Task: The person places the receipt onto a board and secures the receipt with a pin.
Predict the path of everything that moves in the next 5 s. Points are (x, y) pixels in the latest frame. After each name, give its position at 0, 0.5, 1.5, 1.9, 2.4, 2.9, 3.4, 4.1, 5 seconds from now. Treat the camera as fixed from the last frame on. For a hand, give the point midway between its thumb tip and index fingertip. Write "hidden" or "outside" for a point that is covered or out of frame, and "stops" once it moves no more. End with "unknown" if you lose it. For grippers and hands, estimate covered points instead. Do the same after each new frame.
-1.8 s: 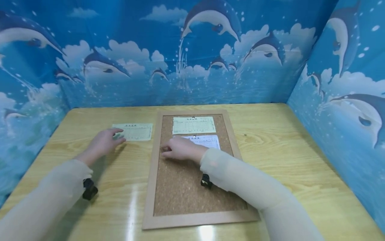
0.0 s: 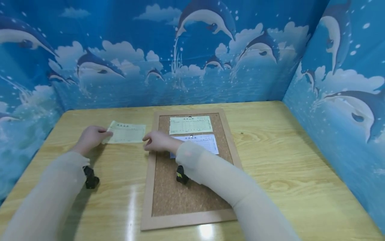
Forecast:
pale green paper receipt: (126, 133) (120, 132) (121, 136) (122, 138) (123, 138) (125, 137) (129, 137) (136, 139) (149, 142)
left hand: (111, 134) (103, 137) (105, 141) (106, 141) (103, 137) (99, 142) (104, 143) (112, 143) (124, 145)
right hand: (143, 144) (144, 141) (139, 135) (139, 136) (142, 138) (147, 135) (151, 135) (159, 137) (171, 138)

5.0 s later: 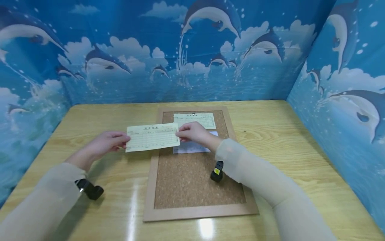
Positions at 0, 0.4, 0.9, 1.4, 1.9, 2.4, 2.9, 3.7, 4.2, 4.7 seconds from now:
pale green paper receipt: (153, 137) (158, 138) (164, 140) (171, 142) (176, 145) (181, 146) (184, 149) (189, 152) (194, 156) (195, 160)
left hand: (129, 139) (133, 142) (139, 143) (146, 145) (151, 147) (156, 148) (159, 152) (164, 154) (167, 158) (169, 162)
right hand: (175, 134) (180, 136) (186, 139) (193, 141) (198, 142) (203, 144) (206, 148) (210, 151) (215, 153) (216, 157)

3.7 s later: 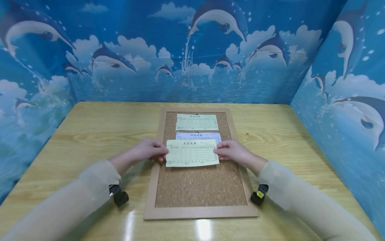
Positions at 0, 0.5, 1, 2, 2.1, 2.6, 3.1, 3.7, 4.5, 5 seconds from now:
pale green paper receipt: (192, 153) (196, 156) (197, 160) (200, 167) stops
left hand: (167, 154) (170, 157) (172, 161) (173, 169) (173, 170) (180, 173) (186, 188) (185, 187) unknown
right hand: (213, 152) (218, 155) (219, 158) (224, 167) (224, 167) (220, 163) (214, 175) (215, 174) (235, 145) (246, 138)

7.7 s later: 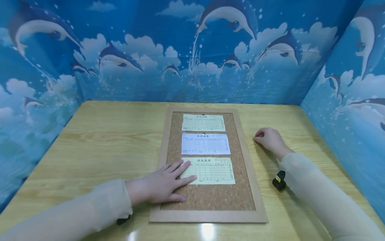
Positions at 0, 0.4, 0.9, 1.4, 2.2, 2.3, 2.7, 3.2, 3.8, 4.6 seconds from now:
small metal thumbtack: (254, 137) (254, 137) (254, 137) (254, 137) (256, 137) (255, 137) (256, 137) (255, 134) (249, 134) (234, 139)
right hand: (255, 138) (255, 138) (254, 138) (254, 138) (255, 137) (255, 137) (256, 137) (255, 134) (250, 134) (233, 140)

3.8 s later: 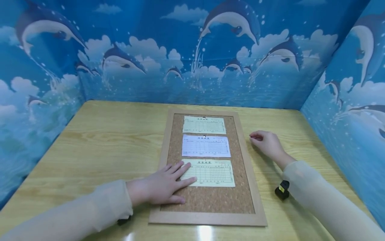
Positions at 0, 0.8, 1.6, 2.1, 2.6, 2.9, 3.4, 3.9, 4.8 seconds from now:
small metal thumbtack: (250, 137) (235, 142) (221, 149) (213, 156) (209, 157) (207, 158) stops
right hand: (250, 137) (234, 143) (220, 150) (212, 156) (207, 158) (205, 160) stops

